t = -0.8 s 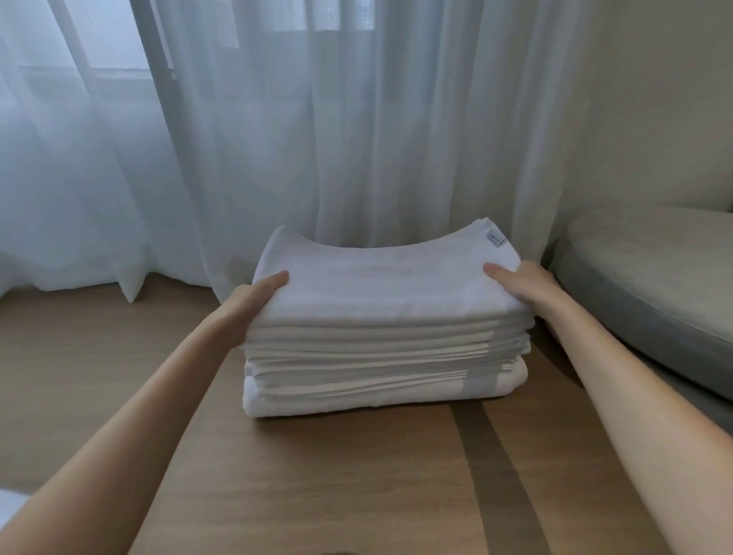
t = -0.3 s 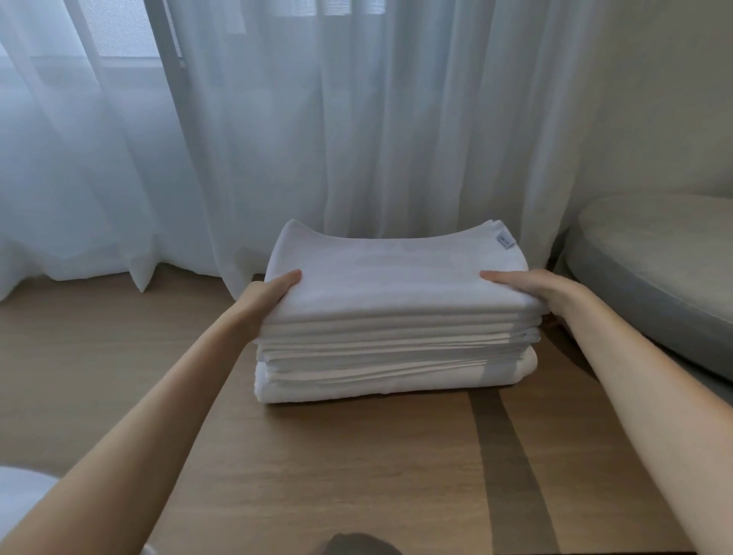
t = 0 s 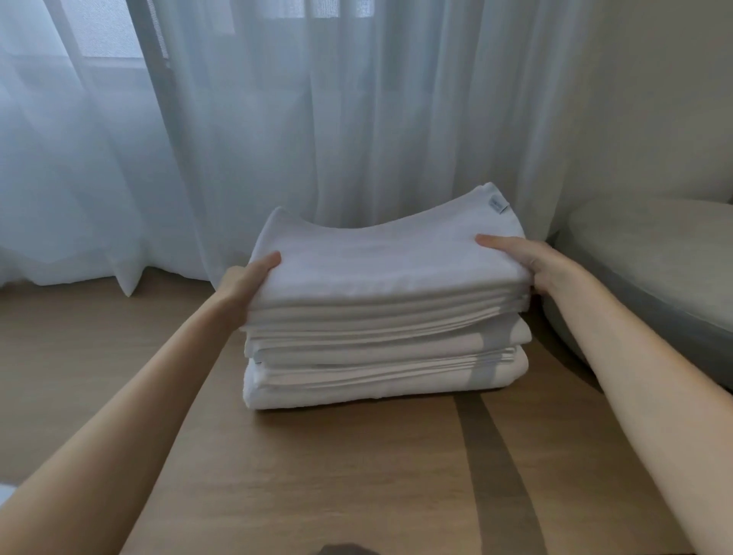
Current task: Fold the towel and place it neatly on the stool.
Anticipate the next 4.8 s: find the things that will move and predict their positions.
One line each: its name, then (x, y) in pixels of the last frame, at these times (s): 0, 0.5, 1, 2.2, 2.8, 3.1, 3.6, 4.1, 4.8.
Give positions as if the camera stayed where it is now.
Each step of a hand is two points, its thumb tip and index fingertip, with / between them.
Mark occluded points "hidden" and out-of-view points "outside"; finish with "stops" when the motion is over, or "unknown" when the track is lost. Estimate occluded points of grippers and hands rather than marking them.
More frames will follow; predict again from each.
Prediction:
bunch of folded white towels: (385, 272) (389, 280) stops
left hand: (283, 253)/(267, 274) (281, 256)/(263, 279) (286, 280)/(272, 305) (244, 277)/(276, 288) (268, 262)/(287, 268) (281, 282)/(300, 282) (282, 311)/(299, 307) (384, 243)/(372, 211) (418, 334)/(421, 273)
right hand: (471, 237)/(491, 251) (468, 257)/(500, 268) (476, 271)/(490, 287) (353, 274)/(352, 255) (308, 250)/(314, 235) (284, 281)/(277, 270) (330, 294)/(327, 270) (484, 257)/(482, 258) (497, 280)/(518, 277)

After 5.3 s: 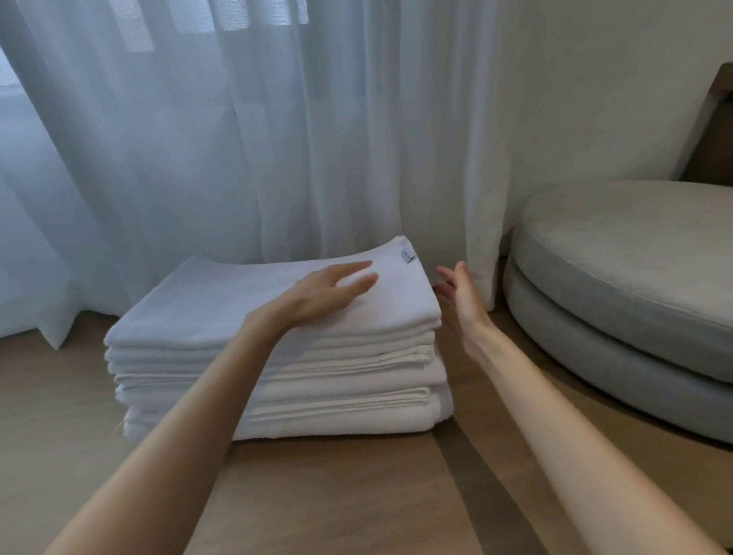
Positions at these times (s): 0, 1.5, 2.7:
left hand: (374, 269)/(370, 261) (280, 277)/(275, 266) (236, 289)/(228, 280)
right hand: (459, 261)/(432, 269) (343, 278)/(340, 261) (367, 282)/(375, 270)

